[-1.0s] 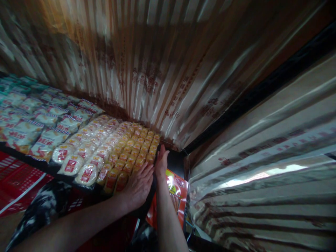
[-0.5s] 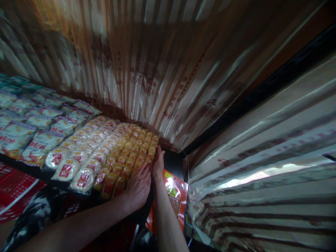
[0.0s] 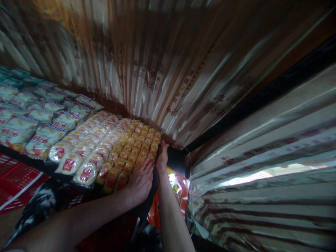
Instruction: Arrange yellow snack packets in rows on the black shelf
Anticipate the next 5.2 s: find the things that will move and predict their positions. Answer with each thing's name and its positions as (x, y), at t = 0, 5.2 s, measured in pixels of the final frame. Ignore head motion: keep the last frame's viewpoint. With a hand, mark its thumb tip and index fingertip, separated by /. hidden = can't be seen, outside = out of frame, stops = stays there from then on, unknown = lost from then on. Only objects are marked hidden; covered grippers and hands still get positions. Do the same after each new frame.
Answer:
left hand: (152, 181)/(154, 171) (98, 220)/(105, 214)

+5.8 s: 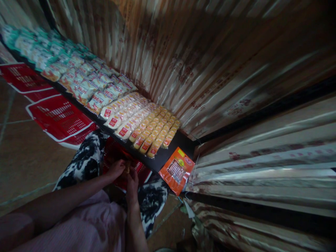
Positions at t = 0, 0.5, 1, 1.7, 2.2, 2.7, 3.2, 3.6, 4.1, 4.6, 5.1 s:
small yellow snack packet with red label: (128, 168) (127, 168) (126, 167) (124, 169) (122, 173) (120, 173) (125, 172) (128, 172) (134, 173) (138, 176) (142, 177)
right hand: (128, 175)/(129, 168) (127, 173)/(128, 167) (130, 172)/(131, 165) (129, 173)/(129, 167) (129, 174)/(130, 168) (126, 175)/(127, 166) (129, 175)/(129, 170) (132, 175)/(131, 172) (137, 178)/(135, 177) (139, 180)/(138, 181) (143, 182)/(142, 182)

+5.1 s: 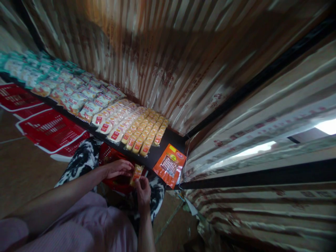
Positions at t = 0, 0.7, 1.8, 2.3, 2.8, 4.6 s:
small yellow snack packet with red label: (136, 174) (141, 172) (145, 167) (148, 163) (150, 160) (156, 151)
left hand: (132, 170)/(134, 169) (135, 169)/(137, 169) (139, 167)/(142, 166) (142, 165)/(144, 164) (144, 162)/(147, 161) (153, 159)/(155, 155)
right hand: (137, 179)/(137, 179) (142, 176)/(142, 176) (146, 170)/(146, 171) (149, 168)/(149, 167) (151, 164)/(151, 162) (155, 156)/(154, 156)

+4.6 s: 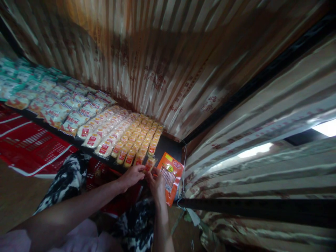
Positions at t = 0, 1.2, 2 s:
small yellow snack packet with red label: (150, 165) (152, 158) (151, 155)
left hand: (146, 176)/(149, 169) (150, 175)/(156, 165) (152, 167)/(155, 160)
right hand: (148, 170)/(148, 169) (152, 164)/(151, 162) (152, 159)/(152, 156)

